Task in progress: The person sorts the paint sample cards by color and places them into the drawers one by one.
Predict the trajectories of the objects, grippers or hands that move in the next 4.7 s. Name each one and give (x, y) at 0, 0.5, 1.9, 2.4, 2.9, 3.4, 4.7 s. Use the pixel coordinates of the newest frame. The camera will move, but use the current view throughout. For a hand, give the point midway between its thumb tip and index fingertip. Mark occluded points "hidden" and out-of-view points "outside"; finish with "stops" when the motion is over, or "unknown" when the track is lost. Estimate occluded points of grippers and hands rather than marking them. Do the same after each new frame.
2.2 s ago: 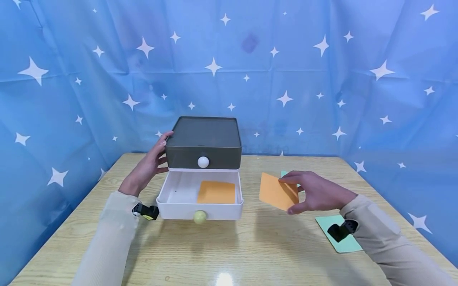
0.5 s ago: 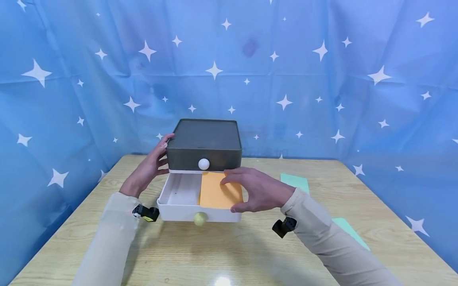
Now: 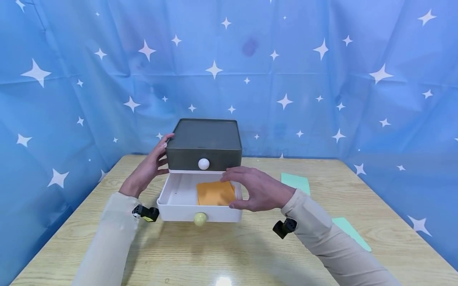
orange paint sample card: (216, 193) (216, 193) (217, 191) (217, 182) hidden hidden hidden
white drawer with green knob: (200, 200) (200, 200) (201, 198) (202, 192) (203, 180) stops
olive green drawer with dark knob: hidden hidden hidden hidden (202, 198) (202, 198) (204, 211)
right hand: (230, 195) (223, 204) (204, 220) (206, 206) (207, 192) (207, 192) (214, 226)

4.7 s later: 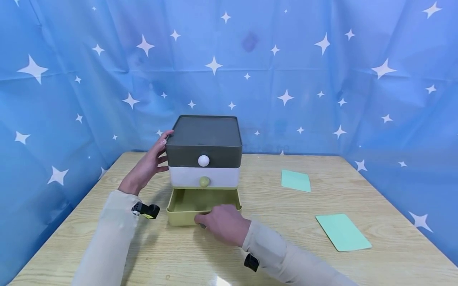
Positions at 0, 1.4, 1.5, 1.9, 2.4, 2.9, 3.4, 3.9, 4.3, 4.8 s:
mint green paint sample card: (343, 232) (343, 232) (343, 232) (334, 230) (330, 227) (309, 220) (291, 211) (264, 213) (245, 210) (220, 208)
right hand: (214, 224) (333, 221) (340, 226) (336, 227) (335, 226) (315, 222) (296, 215) (271, 215) (251, 211) (227, 209)

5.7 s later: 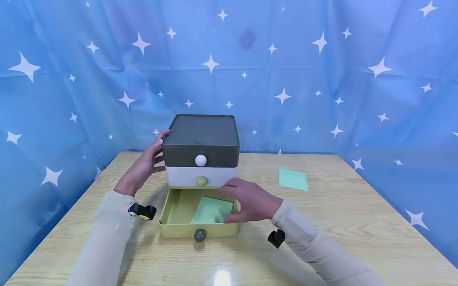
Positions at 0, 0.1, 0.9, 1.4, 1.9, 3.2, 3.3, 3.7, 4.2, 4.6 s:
mint green paint sample card: (293, 180) (293, 180) (293, 180) (293, 180) (288, 176) (288, 181) (286, 181) (281, 188) (272, 193) (269, 196)
right hand: (226, 208) (234, 204) (287, 187) (298, 181) (294, 176) (294, 184) (293, 185) (288, 193) (279, 200) (276, 203)

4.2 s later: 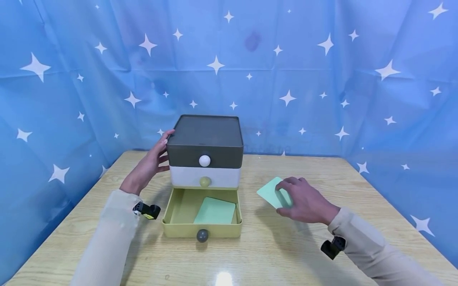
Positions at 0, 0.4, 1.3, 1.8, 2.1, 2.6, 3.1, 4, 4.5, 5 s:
mint green paint sample card: (276, 195) (272, 198) (258, 210) (246, 212) (235, 210) (219, 207) (216, 209) stops
right hand: (282, 202) (280, 205) (267, 220) (255, 222) (244, 220) (229, 217) (229, 216) (223, 222) (205, 239) (209, 242)

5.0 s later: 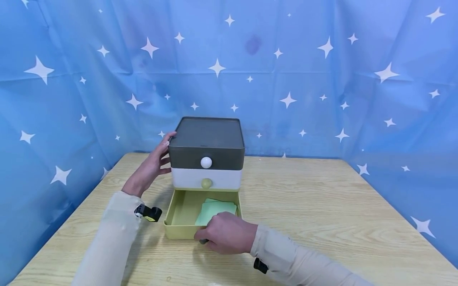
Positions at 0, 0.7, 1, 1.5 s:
olive green drawer with dark knob: (204, 217) (205, 207) (206, 201) hidden
mint green paint sample card: (217, 211) (219, 198) (216, 194) hidden
right hand: (210, 244) (210, 222) (211, 213) unknown

